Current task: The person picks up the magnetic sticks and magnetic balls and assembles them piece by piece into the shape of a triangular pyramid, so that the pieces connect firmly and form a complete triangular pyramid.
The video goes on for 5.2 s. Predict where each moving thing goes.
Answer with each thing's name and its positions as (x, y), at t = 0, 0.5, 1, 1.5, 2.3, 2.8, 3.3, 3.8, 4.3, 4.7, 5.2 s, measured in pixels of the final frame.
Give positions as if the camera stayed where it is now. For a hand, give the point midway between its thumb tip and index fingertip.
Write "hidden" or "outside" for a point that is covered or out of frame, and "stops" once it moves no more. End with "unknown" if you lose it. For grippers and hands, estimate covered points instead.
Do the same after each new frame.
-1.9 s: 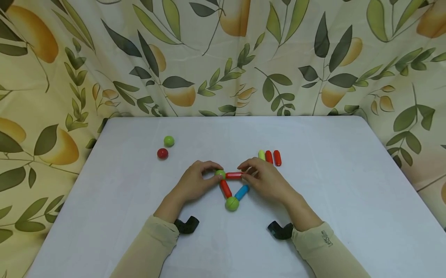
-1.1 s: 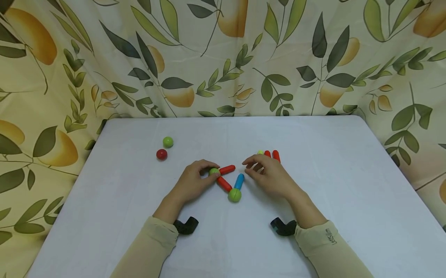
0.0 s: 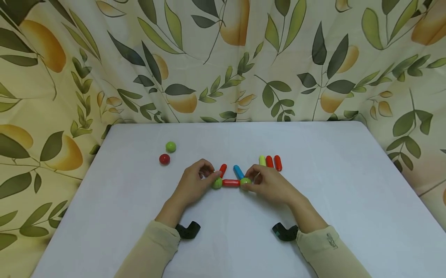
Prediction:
green magnetic ball: (217, 183) (217, 183) (217, 183) (217, 183) (218, 187) (219, 191) (223, 196) (224, 198) (227, 201) (231, 201) (230, 197)
green magnetic ball: (245, 182) (246, 183) (246, 183) (245, 183) (246, 181) (246, 181) (245, 179) (245, 178) (244, 177) (245, 175) (245, 172)
red magnetic stick: (231, 183) (231, 184) (231, 184) (231, 184) (232, 185) (233, 186) (235, 187) (235, 188) (236, 188) (239, 187) (238, 184)
red magnetic stick: (222, 171) (221, 171) (221, 171) (221, 171) (221, 173) (219, 177) (218, 183) (218, 185) (221, 187) (224, 187) (223, 184)
red magnetic ball: (164, 159) (164, 159) (164, 159) (165, 159) (185, 159) (202, 165) (210, 168) (213, 171) (215, 173) stops
left hand: (224, 172) (203, 157) (175, 150) (175, 156) (196, 157) (214, 164) (221, 167) (223, 169) stops
right hand: (251, 183) (252, 183) (252, 184) (252, 184) (252, 182) (252, 181) (251, 178) (250, 177) (250, 177) (252, 174) (253, 173)

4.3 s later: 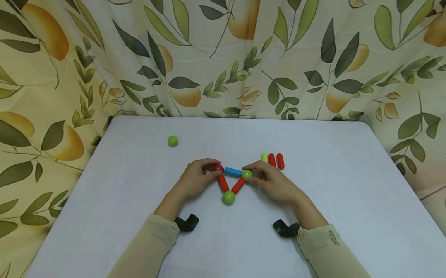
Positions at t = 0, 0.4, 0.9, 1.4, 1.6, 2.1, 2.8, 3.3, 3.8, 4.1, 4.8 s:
green magnetic ball: (229, 198) (233, 197) (232, 194) (234, 194) (234, 194) (234, 194) (234, 194) (234, 194) (237, 195) stops
red magnetic stick: (280, 161) (280, 161) (280, 161) (280, 161) (280, 161) (280, 160) (286, 154) (281, 151) (269, 156) (259, 160) (247, 165)
right hand: (253, 175) (254, 172) (255, 170) (263, 164) (280, 157) (289, 159) (294, 154) (288, 152) (276, 156) (267, 160) (255, 165)

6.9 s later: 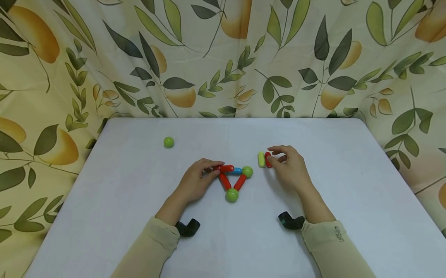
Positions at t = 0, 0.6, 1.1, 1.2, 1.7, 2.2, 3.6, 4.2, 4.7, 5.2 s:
red magnetic stick: (268, 159) (267, 159) (270, 158) (271, 159) (275, 157) (274, 152) (255, 157) (247, 162) (245, 165) (241, 168)
right hand: (277, 153) (275, 158) (280, 158) (281, 158) (284, 156) (284, 153) (261, 160) (254, 165) (250, 168) (248, 170)

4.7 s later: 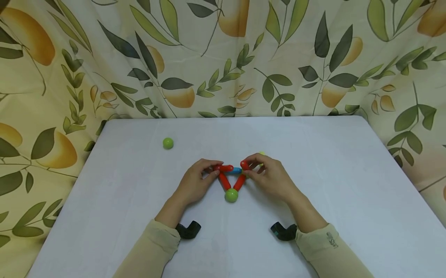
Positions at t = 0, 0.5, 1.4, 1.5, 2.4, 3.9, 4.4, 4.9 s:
yellow-green magnetic stick: (262, 154) (262, 154) (262, 154) (262, 154) (261, 160) (261, 159) (257, 159) (252, 161)
right hand: (251, 168) (248, 170) (247, 170) (248, 170) (265, 160) (269, 157) (263, 157) (257, 162)

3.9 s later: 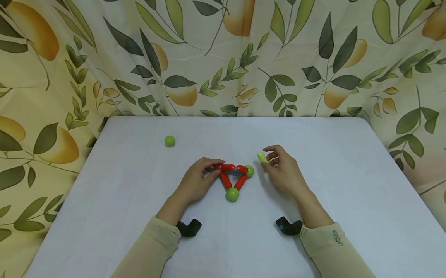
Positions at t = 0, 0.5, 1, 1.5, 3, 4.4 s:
yellow-green magnetic stick: (263, 158) (259, 158) (254, 161) (246, 168) (235, 178) (236, 179)
right hand: (271, 157) (265, 156) (259, 162) (252, 169) (242, 176) (254, 167)

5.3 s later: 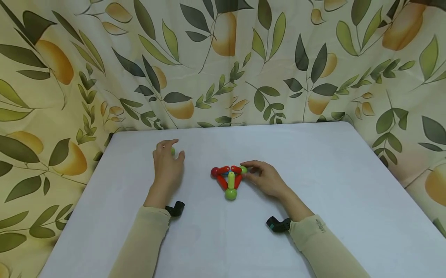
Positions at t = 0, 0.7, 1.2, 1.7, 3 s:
green magnetic ball: (172, 151) (171, 155) (179, 150) (202, 149) (229, 167)
left hand: (190, 146) (182, 153) (190, 148) (214, 149) (239, 167)

